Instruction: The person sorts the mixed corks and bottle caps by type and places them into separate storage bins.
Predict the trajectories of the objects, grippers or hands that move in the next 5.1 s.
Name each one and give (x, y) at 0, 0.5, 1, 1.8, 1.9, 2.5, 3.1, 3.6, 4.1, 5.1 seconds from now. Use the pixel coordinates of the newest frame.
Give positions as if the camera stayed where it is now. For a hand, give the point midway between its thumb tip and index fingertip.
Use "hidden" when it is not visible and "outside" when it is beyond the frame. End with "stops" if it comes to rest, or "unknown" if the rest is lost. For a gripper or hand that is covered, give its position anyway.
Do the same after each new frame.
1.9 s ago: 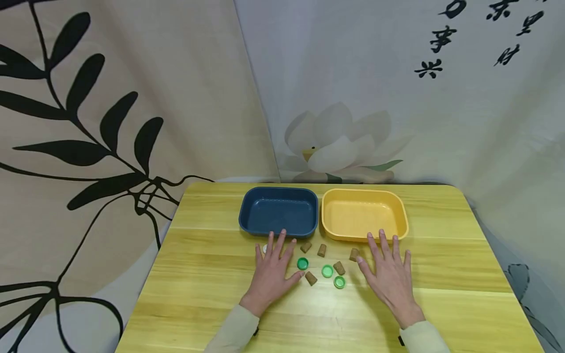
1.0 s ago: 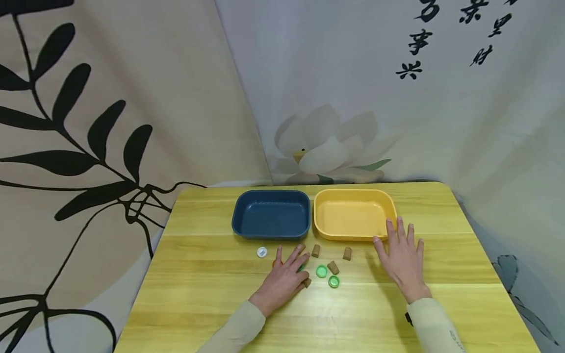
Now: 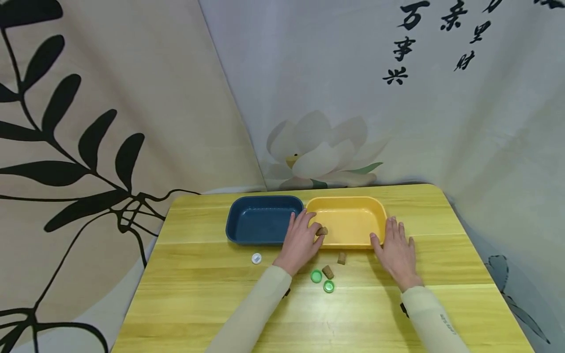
brown cork: (322, 231) (318, 226) (315, 220) stops
orange bottle cap: hidden hidden hidden (271, 270) (271, 270) (272, 272) (273, 255) (277, 225) (276, 226) (276, 231)
left hand: (316, 233) (318, 220) (290, 232) (265, 263) (264, 265) (267, 271) (267, 255) (271, 226) (271, 223) (256, 252)

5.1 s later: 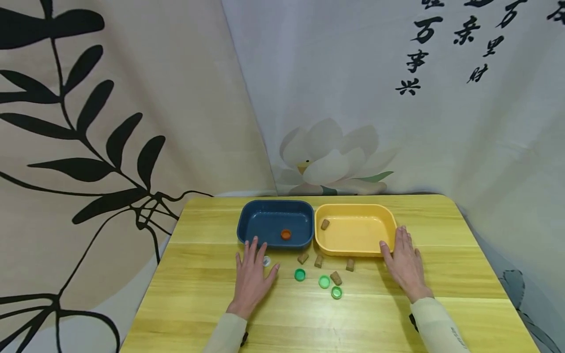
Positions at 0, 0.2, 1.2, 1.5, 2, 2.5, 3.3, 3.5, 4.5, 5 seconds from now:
white bottle cap: (267, 261) (267, 261) (267, 261) (266, 262) (269, 269) (272, 259) (270, 227) (270, 228) (274, 232) (275, 235)
left hand: (266, 254) (260, 258) (263, 261) (263, 262) (264, 269) (267, 259) (266, 227) (266, 228) (293, 234) (314, 235)

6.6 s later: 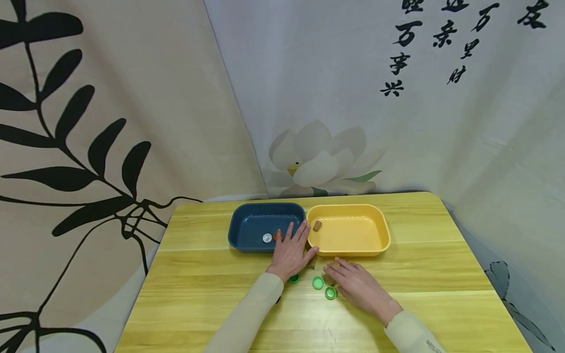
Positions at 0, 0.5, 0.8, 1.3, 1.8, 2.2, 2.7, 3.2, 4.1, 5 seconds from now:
brown cork: (328, 279) (329, 279) (329, 279) (331, 271) (341, 236) (335, 227) (329, 227) (321, 234) stops
right hand: (325, 278) (323, 279) (323, 279) (324, 271) (336, 238) (330, 228) (323, 228) (321, 226) (335, 254) (332, 274)

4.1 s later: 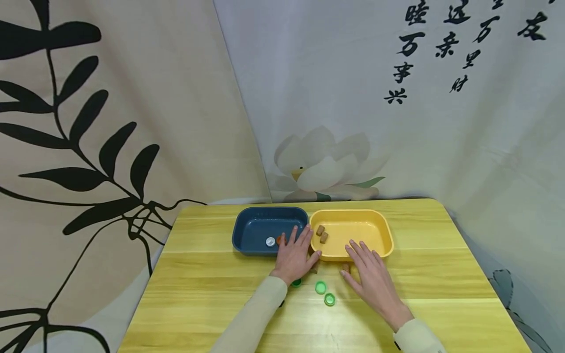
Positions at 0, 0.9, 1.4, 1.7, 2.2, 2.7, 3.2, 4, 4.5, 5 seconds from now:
brown cork: (346, 269) (345, 276) (344, 280) (346, 281) (345, 283) (343, 279) (341, 257) (340, 236) (338, 237) (338, 244)
right hand: (338, 258) (335, 278) (333, 282) (336, 281) (338, 284) (337, 279) (334, 258) (334, 237) (333, 237) (362, 238)

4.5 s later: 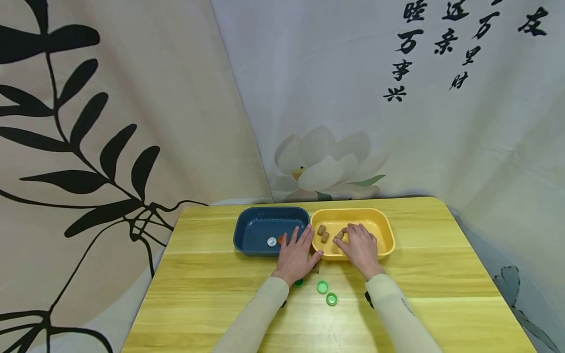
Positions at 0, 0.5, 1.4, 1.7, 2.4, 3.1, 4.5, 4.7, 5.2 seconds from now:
dark green bottle cap: (298, 282) (298, 282) (298, 282) (298, 282) (298, 282) (297, 286) (262, 230) stops
left hand: (313, 240) (313, 240) (299, 242) (292, 256) (298, 279) (293, 284) (258, 229) stops
right hand: (334, 236) (363, 238) (381, 239) stops

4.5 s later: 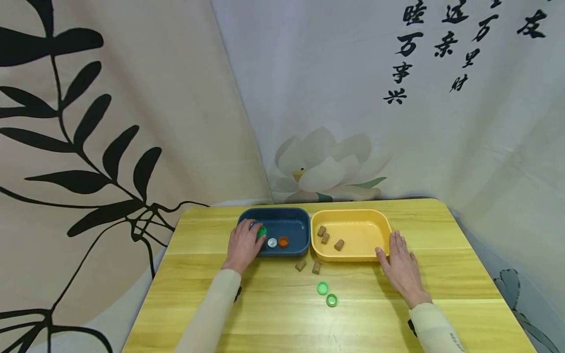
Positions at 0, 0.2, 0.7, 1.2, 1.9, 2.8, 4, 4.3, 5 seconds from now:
light green bottle cap: (322, 288) (322, 288) (322, 288) (322, 288) (322, 288) (322, 288) (321, 295) (318, 297) (304, 281)
left hand: (258, 230) (257, 230) (257, 232) (266, 227) (294, 253) (323, 289) (318, 294) (315, 295) (301, 278)

